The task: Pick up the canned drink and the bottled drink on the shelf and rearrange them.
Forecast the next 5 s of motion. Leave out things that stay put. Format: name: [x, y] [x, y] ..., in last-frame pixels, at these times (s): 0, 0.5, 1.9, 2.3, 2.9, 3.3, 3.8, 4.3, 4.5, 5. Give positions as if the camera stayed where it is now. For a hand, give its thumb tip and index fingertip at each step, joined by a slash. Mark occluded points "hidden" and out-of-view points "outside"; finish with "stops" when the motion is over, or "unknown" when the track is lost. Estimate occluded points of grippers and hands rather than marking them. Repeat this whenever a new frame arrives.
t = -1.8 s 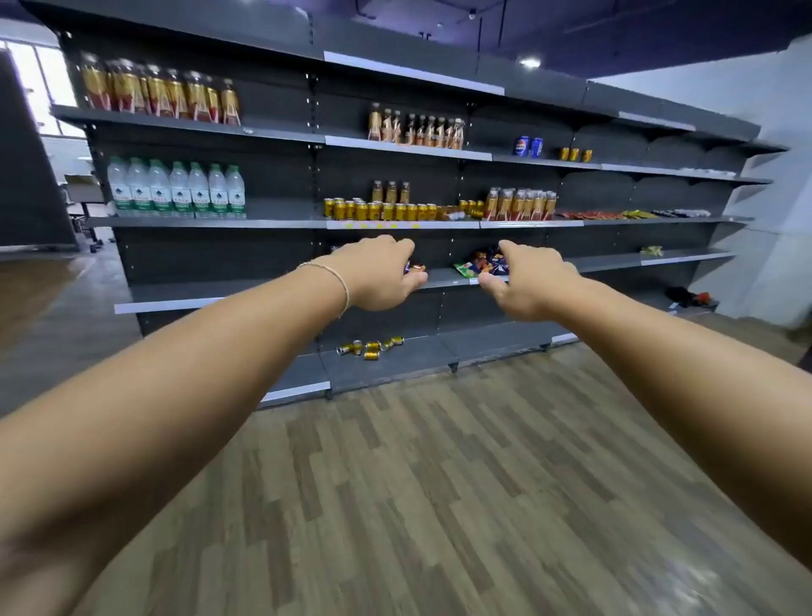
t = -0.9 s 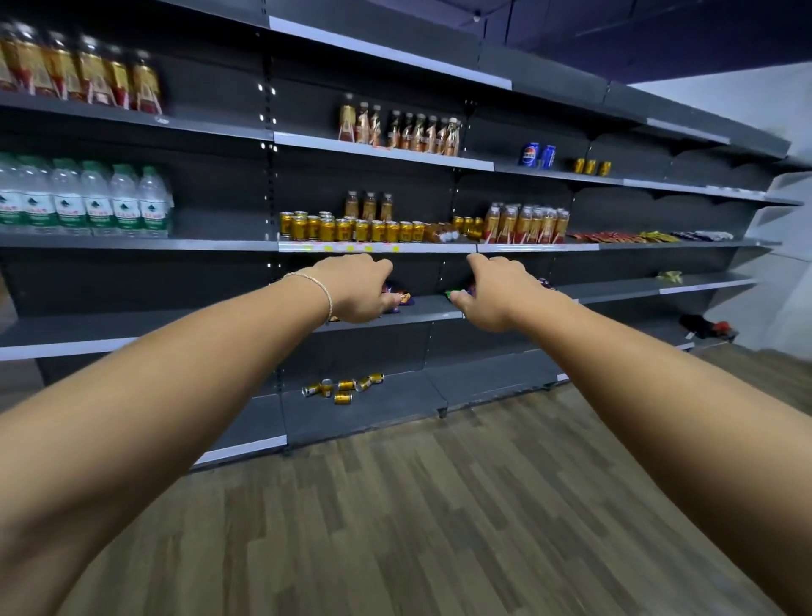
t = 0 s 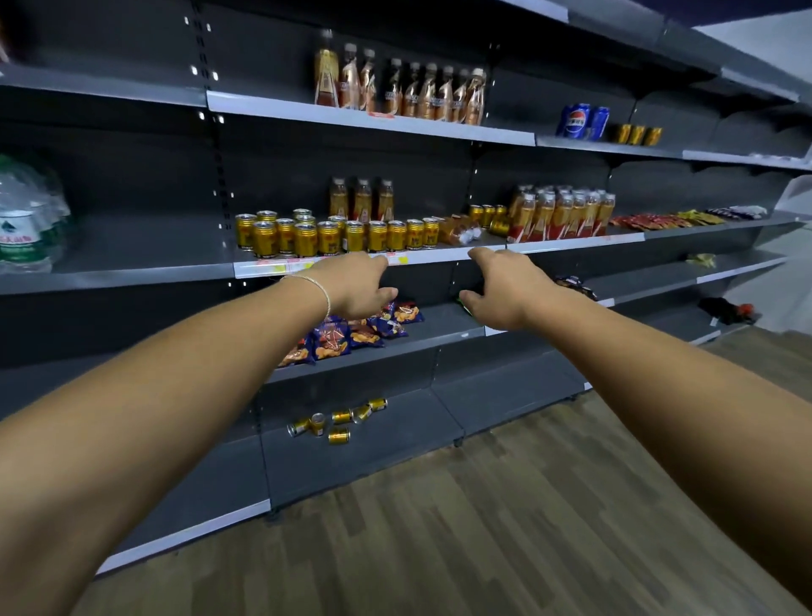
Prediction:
gold drink can: [415, 234] [415, 234] [416, 230] [419, 231] [482, 197] [562, 215] [616, 235] [630, 223] stops
gold drink can: [431, 231] [431, 231] [430, 232] [430, 234] [500, 202] [586, 219] [646, 241] [659, 225] [655, 225] [642, 217]
left hand: [397, 289]/[381, 273] [430, 224]/[417, 211] [424, 232]/[411, 228] [423, 236]/[414, 229] [479, 197]/[476, 191] [562, 214]/[560, 211] [621, 237]/[618, 229] [635, 224]/[634, 217] [632, 222]/[633, 215] [631, 216]/[630, 212]
right hand: [459, 292]/[473, 253] [460, 227]/[465, 208] [433, 227]/[426, 216] [429, 231]/[425, 218] [498, 202]/[500, 183] [585, 218]/[586, 201] [647, 238]/[648, 224] [659, 223]/[661, 210] [655, 222]/[657, 210] [645, 214]/[638, 209]

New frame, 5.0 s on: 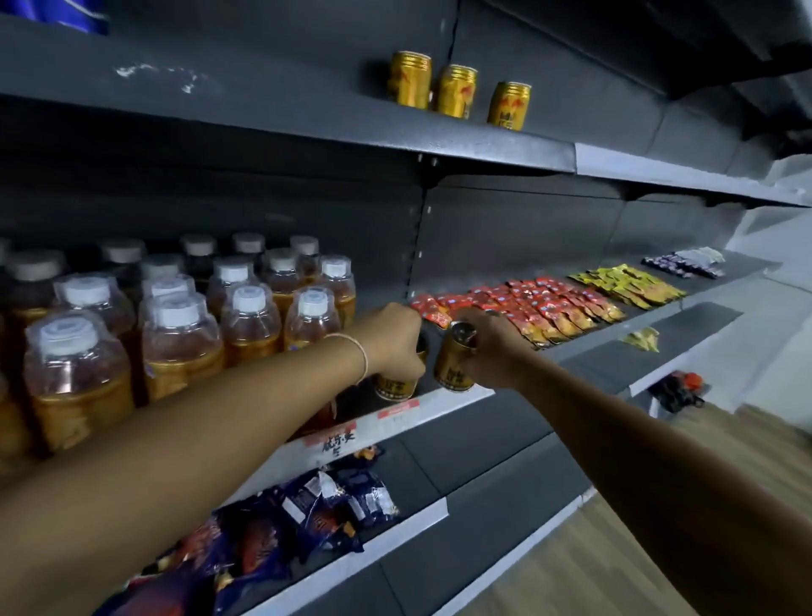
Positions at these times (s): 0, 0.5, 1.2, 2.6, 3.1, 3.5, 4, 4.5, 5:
gold drink can: [400, 370] [388, 362] [383, 359] [383, 359] [383, 359] hidden hidden hidden hidden
gold drink can: [457, 357] [425, 340] [418, 349] [418, 349] [418, 349] hidden hidden hidden hidden
amber drink bottle with white cap: [313, 349] [313, 349] [313, 349] [218, 498] hidden hidden hidden hidden hidden
amber drink bottle with white cap: [335, 298] [335, 298] [335, 298] [312, 383] outside hidden hidden hidden hidden
left hand: [411, 361]/[407, 349] [398, 353]/[391, 343] [381, 300]/[377, 296] [227, 432]/[209, 399] unknown
right hand: [463, 351]/[451, 326] [421, 339]/[417, 313] [380, 288]/[378, 263] [299, 357]/[268, 247] unknown

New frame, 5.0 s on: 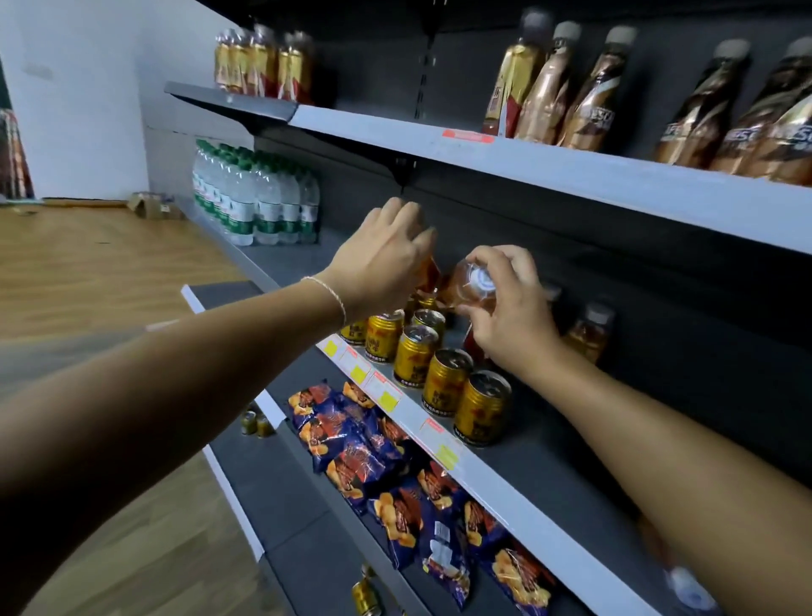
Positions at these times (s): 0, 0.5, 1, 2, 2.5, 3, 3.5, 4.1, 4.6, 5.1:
amber drink bottle with white cap: [424, 273] [406, 240] [399, 248] [398, 255] [394, 251] [394, 251] [394, 251] [394, 251] hidden hidden
amber drink bottle with white cap: [467, 287] [440, 244] [428, 247] [419, 271] [425, 267] [425, 267] [425, 267] [425, 267] hidden hidden
gold drink can: hidden hidden [367, 285] [367, 285] [357, 291] [366, 289] [382, 249] [468, 371] outside hidden
gold drink can: hidden [387, 285] [387, 285] [387, 285] [385, 284] [387, 285] [401, 257] [529, 457] hidden hidden
left hand: [411, 265]/[417, 238] [401, 238]/[408, 212] [407, 235]/[409, 223] [392, 244]/[407, 230] [370, 262]/[375, 256] [360, 277]/[372, 271] [367, 248]/[377, 233] [457, 364]/[487, 342] unknown
right hand: [465, 313]/[469, 263] [431, 256]/[443, 223] [421, 241]/[435, 207] [410, 254]/[427, 245] [376, 264]/[395, 259] [375, 275]/[391, 266] [396, 253]/[414, 226] [507, 453]/[570, 392] unknown

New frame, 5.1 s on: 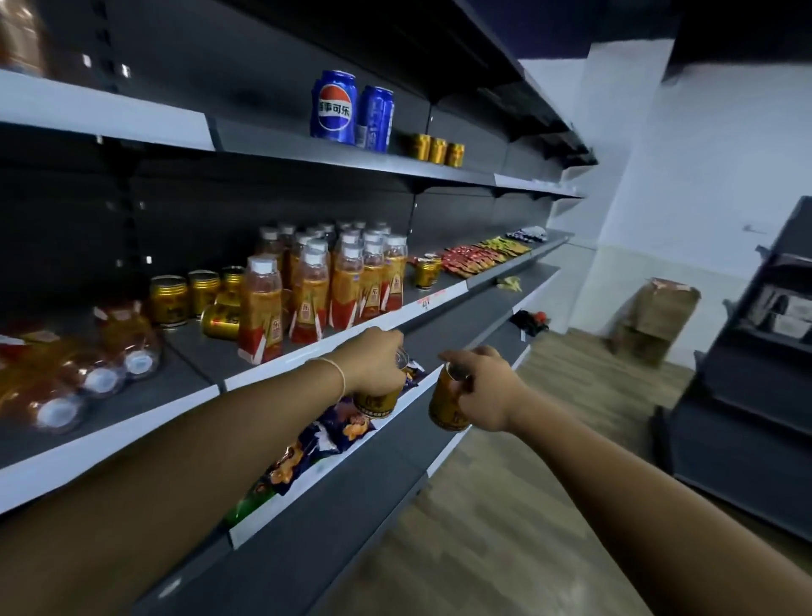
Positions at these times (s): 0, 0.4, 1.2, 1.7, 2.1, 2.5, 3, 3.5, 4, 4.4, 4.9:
gold drink can: [381, 385] [410, 328] [430, 276] [418, 278] stops
gold drink can: [452, 396] [462, 340] [452, 276] [443, 273] stops
amber drink bottle with white cap: hidden hidden [402, 243] [402, 243] [402, 243] [402, 243] [401, 241] [400, 247] [412, 250] [431, 235] [459, 225]
amber drink bottle with white cap: hidden hidden [386, 240] [386, 240] [386, 240] [387, 242] [389, 246] [389, 246] [404, 248] [427, 228] [453, 215]
left hand: [398, 371]/[394, 350] [425, 316]/[421, 306] [436, 278]/[435, 265] [427, 272]/[416, 263] [425, 270]/[414, 268] [412, 234]/[416, 236] [392, 230]/[394, 231] [398, 239]/[390, 233] [408, 246]/[404, 237] [422, 242]/[420, 221] [446, 228]/[443, 203]
right hand: [461, 384]/[438, 350] [470, 324]/[453, 308] [456, 267]/[449, 257] [445, 262]/[439, 255] [440, 266]/[436, 261] [426, 244]/[422, 238] [394, 232]/[387, 222] [385, 233]/[376, 228] [407, 247]/[404, 237] [431, 235]/[429, 217] [453, 222]/[452, 197]

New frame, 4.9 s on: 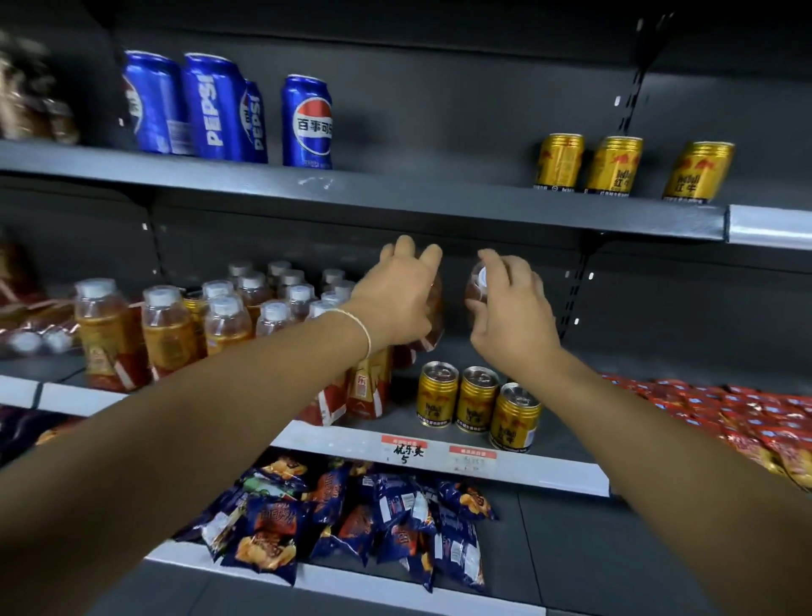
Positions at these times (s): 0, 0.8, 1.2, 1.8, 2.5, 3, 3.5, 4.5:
amber drink bottle with white cap: [426, 311] outside outside outside outside outside outside outside
amber drink bottle with white cap: [480, 290] [67, 466] outside outside outside outside outside outside
left hand: [422, 311]/[432, 259] outside outside outside outside outside outside outside
right hand: [473, 305]/[486, 250] [20, 432]/[26, 351] outside outside outside outside outside outside

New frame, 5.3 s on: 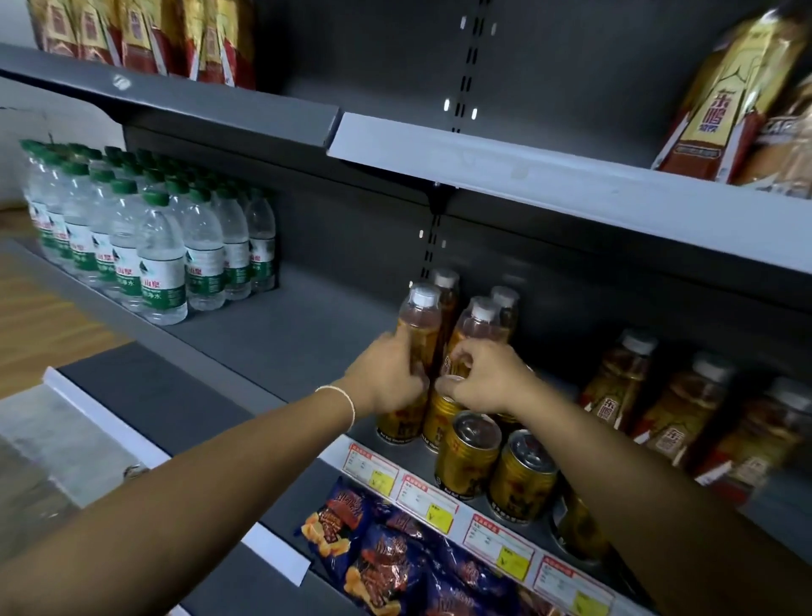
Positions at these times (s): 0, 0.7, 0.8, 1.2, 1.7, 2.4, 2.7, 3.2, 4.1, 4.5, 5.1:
gold drink can: [402, 409] [402, 403] [402, 392] [492, 347] outside hidden hidden hidden hidden hidden hidden
gold drink can: [445, 411] [446, 394] [455, 380] [578, 403] outside hidden hidden hidden hidden hidden hidden
left hand: [419, 368]/[414, 345] [412, 405]/[407, 365] [411, 398]/[403, 356] [507, 384]/[493, 326] outside unknown
right hand: [436, 383]/[447, 360] [431, 398]/[452, 345] [444, 382]/[468, 330] [569, 404]/[584, 340] outside unknown

